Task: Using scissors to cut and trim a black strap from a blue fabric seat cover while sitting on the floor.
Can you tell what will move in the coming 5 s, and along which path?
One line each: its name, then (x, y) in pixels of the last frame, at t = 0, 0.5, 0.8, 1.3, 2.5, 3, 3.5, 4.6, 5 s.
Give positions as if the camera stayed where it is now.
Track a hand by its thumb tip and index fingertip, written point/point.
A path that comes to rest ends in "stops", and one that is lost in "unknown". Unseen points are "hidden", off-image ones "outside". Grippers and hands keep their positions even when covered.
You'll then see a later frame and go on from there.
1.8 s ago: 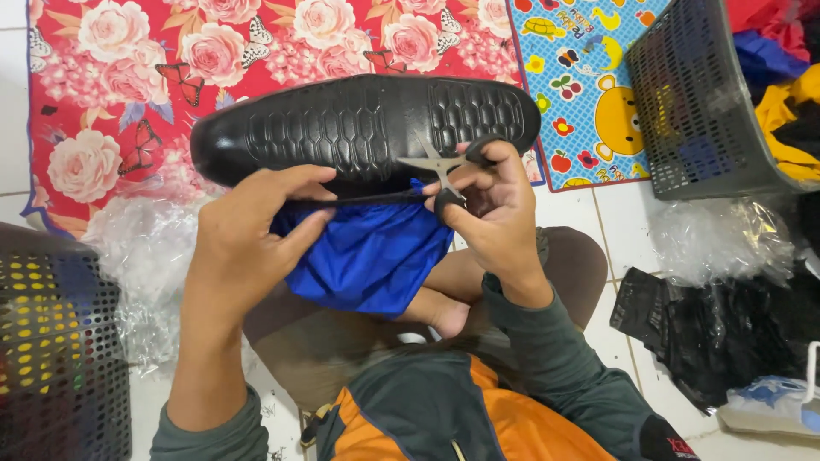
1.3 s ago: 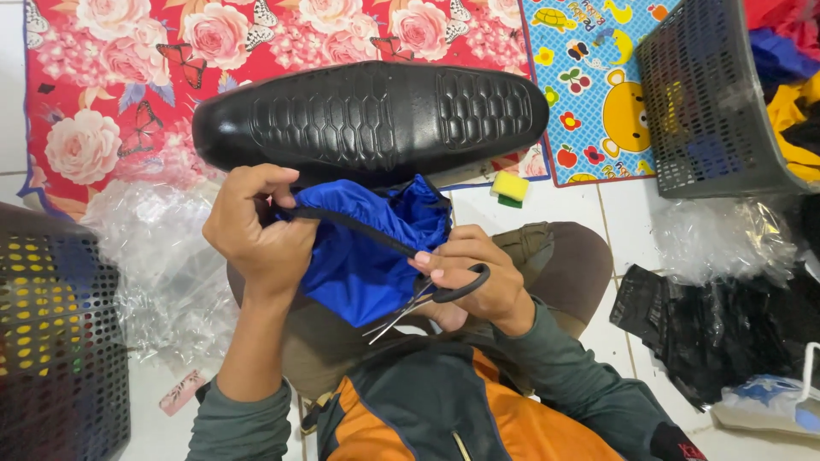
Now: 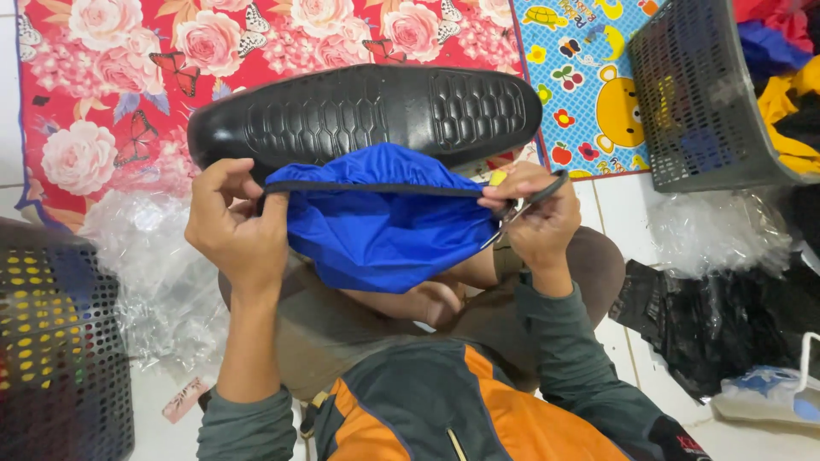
blue fabric seat cover with black trim: (384, 220) (383, 184) (367, 202) (365, 208) (388, 223) (379, 224) (370, 225) (362, 237) (362, 238)
black-handled scissors: (510, 218) (475, 209) (476, 200) (421, 143) (444, 114) (466, 121) (488, 148) (402, 231) (400, 229)
left hand: (280, 164)/(250, 161) (300, 126)/(330, 117) (299, 136)/(347, 135) (301, 158)/(349, 148) (413, 188)/(406, 141) (387, 179)/(377, 166) (376, 177)/(370, 172) (363, 201)/(364, 191) (366, 205)/(367, 194)
right hand: (475, 201)/(521, 192) (456, 192)/(474, 190) (434, 223)/(463, 176) (387, 172)/(424, 133) (419, 143)/(448, 109) (423, 136)/(462, 113) (445, 161)/(479, 139) (402, 265)/(426, 238) (399, 261)/(423, 237)

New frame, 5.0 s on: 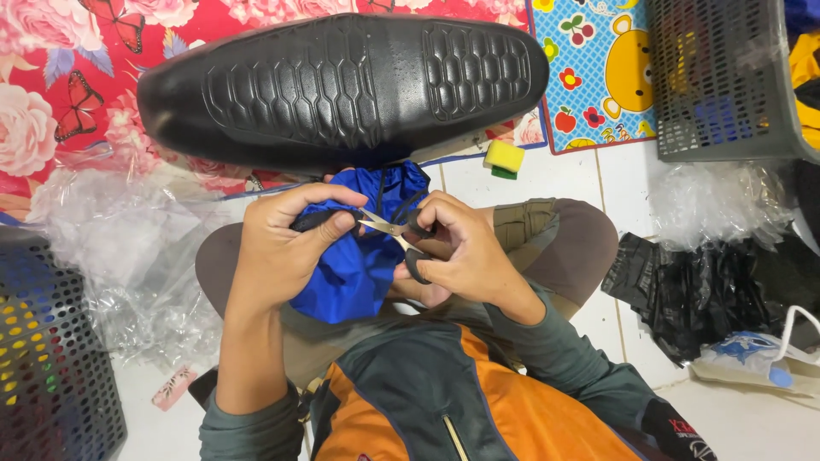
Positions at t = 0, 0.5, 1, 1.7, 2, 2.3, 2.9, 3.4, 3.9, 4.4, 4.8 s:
black-handled scissors: (396, 230) (397, 229) (430, 221) (458, 211) (463, 205) (457, 209) (421, 201) (479, 173) (444, 189) (438, 196) (426, 211)
left hand: (358, 214)/(359, 201) (357, 215)/(358, 202) (356, 211)/(352, 189) (367, 225)/(343, 188) (371, 226)/(367, 187) (368, 217)/(363, 202) (378, 230)/(367, 192) (366, 227)/(351, 188) (383, 237)/(375, 210) (380, 235)/(377, 214) (378, 229)/(373, 215)
right hand: (396, 267)/(422, 239) (399, 258)/(423, 238) (403, 250)/(422, 203) (405, 213)/(453, 180) (404, 214)/(451, 180) (401, 220)/(445, 182) (393, 218)/(440, 183) (419, 188)/(460, 163) (406, 201)/(448, 177) (406, 209)/(443, 187) (416, 230)/(433, 197)

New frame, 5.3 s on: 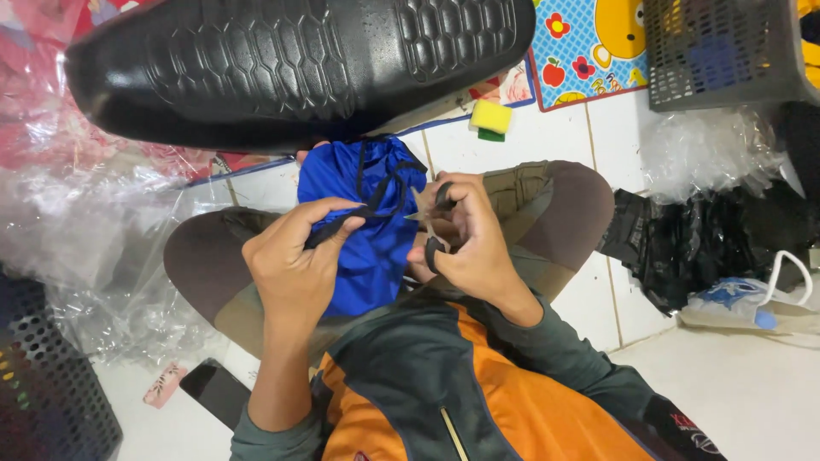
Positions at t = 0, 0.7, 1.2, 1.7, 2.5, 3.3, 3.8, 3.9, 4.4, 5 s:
blue fabric seat cover with black trim: (365, 228) (363, 215) (361, 214) (360, 214) (361, 217) (350, 221) (353, 225) (353, 224) (354, 222) (347, 178)
black-handled scissors: (427, 215) (416, 230) (415, 233) (416, 235) (461, 214) (395, 219) (456, 264) (459, 266) (503, 218) (567, 154)
left hand: (360, 209)/(356, 209) (376, 222)/(381, 225) (373, 236)/(382, 236) (369, 241)/(382, 239) (373, 240)/(377, 238) (382, 233)/(362, 211) (254, 197)/(264, 219) (258, 196)/(259, 210) (253, 190)/(222, 207) (245, 190)/(225, 200)
right hand: (401, 251)/(440, 209) (418, 245)/(443, 218) (424, 236)/(446, 222) (425, 234)/(448, 225) (414, 254)/(445, 195) (400, 237)/(417, 186) (432, 213)/(491, 214) (435, 212)/(495, 214) (485, 172)/(521, 184) (542, 140)/(571, 141)

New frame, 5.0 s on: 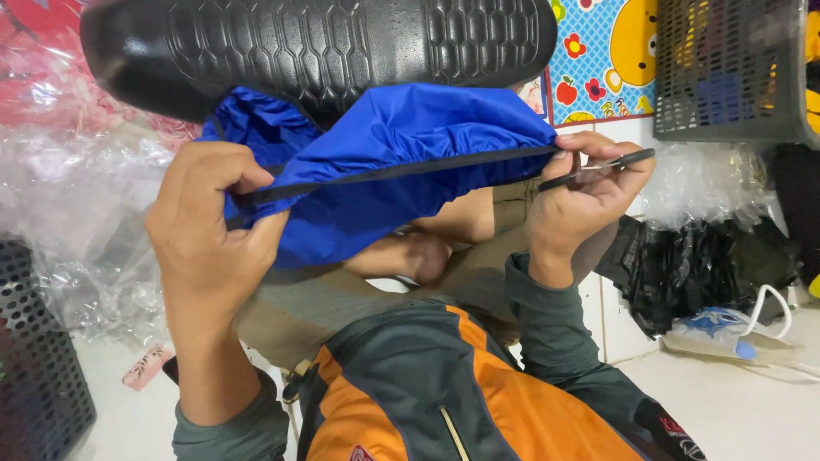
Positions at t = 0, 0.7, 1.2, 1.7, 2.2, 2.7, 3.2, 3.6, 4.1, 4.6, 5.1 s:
blue fabric seat cover with black trim: (378, 169) (416, 178) (332, 152) (337, 195) (361, 202) (338, 230) (385, 206) (363, 173) (341, 178) (352, 172) (399, 202)
black-handled scissors: (592, 168) (617, 141) (497, 198) (404, 273) (409, 288) (458, 167) (549, 173) (453, 269) (454, 226) (467, 229) (420, 321)
left hand: (275, 170)/(257, 177) (343, 230)/(328, 174) (328, 190)/(340, 200) (290, 207)/(286, 249) (312, 182)/(277, 198) (307, 181)/(302, 155) (291, 198)/(297, 156) (298, 172)/(299, 168) (315, 193)/(299, 183) (346, 210)/(338, 207) (346, 224)/(339, 220)
right hand: (568, 153)/(599, 156) (584, 139)/(616, 139) (447, 180)/(500, 175) (381, 226)/(425, 233) (407, 243)/(429, 257) (423, 182)/(449, 149) (485, 184)/(522, 157) (454, 237)/(452, 243) (402, 237)/(416, 218) (387, 223)/(437, 199) (436, 226)/(436, 241)

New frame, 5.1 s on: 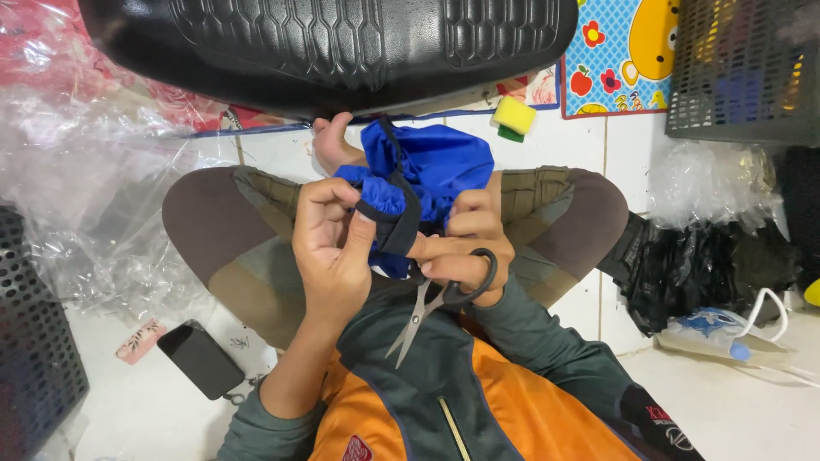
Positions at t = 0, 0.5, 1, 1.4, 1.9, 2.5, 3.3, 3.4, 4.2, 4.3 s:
blue fabric seat cover with black trim: (410, 186) (384, 181) (363, 220) (362, 214) (383, 214) (371, 191) (370, 163) (368, 160) (402, 187) (408, 189)
black-handled scissors: (424, 309) (457, 303) (466, 174) (481, 175) (510, 232) (483, 226) (521, 282) (527, 290) (500, 298) (498, 296)
left hand: (358, 205)/(351, 201) (355, 201)/(374, 192) (352, 199)/(375, 196) (347, 205)/(369, 194) (333, 199)/(348, 186) (341, 196)/(354, 179) (322, 195)/(327, 201) (281, 185)/(286, 198) (407, 229)/(397, 177) (401, 216)/(400, 184)
right hand: (444, 214)/(443, 229) (394, 246)/(434, 255) (396, 211)/(422, 186) (410, 191)/(430, 173) (417, 216)/(449, 195) (403, 206)/(442, 199) (460, 194)/(513, 198) (494, 221)/(528, 215) (487, 241)/(489, 232) (491, 240)/(484, 231)

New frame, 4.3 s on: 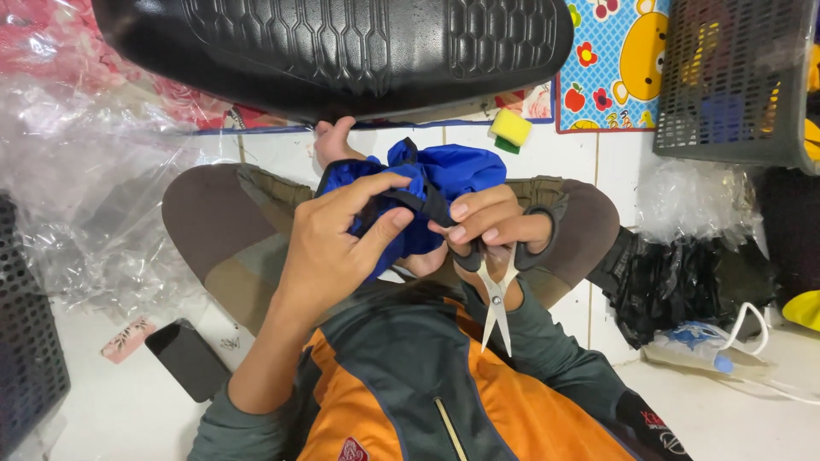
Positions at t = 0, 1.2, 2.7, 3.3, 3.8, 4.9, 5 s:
blue fabric seat cover with black trim: (413, 190) (392, 171) (352, 155) (338, 145) (353, 213) (354, 178) (349, 169)
black-handled scissors: (496, 297) (486, 236) (561, 174) (441, 199) (537, 114) (486, 247) (483, 250)
left hand: (406, 214)/(405, 184) (399, 204)/(394, 197) (305, 157)/(303, 144) (304, 138)/(296, 143) (282, 160)/(292, 169) (242, 146)/(220, 143) (251, 147)/(226, 141)
right hand: (491, 242)/(484, 233) (419, 199)/(456, 194) (521, 141)/(533, 159) (387, 185)/(433, 174) (463, 124)/(493, 116) (482, 202)/(489, 219) (475, 206)/(486, 223)

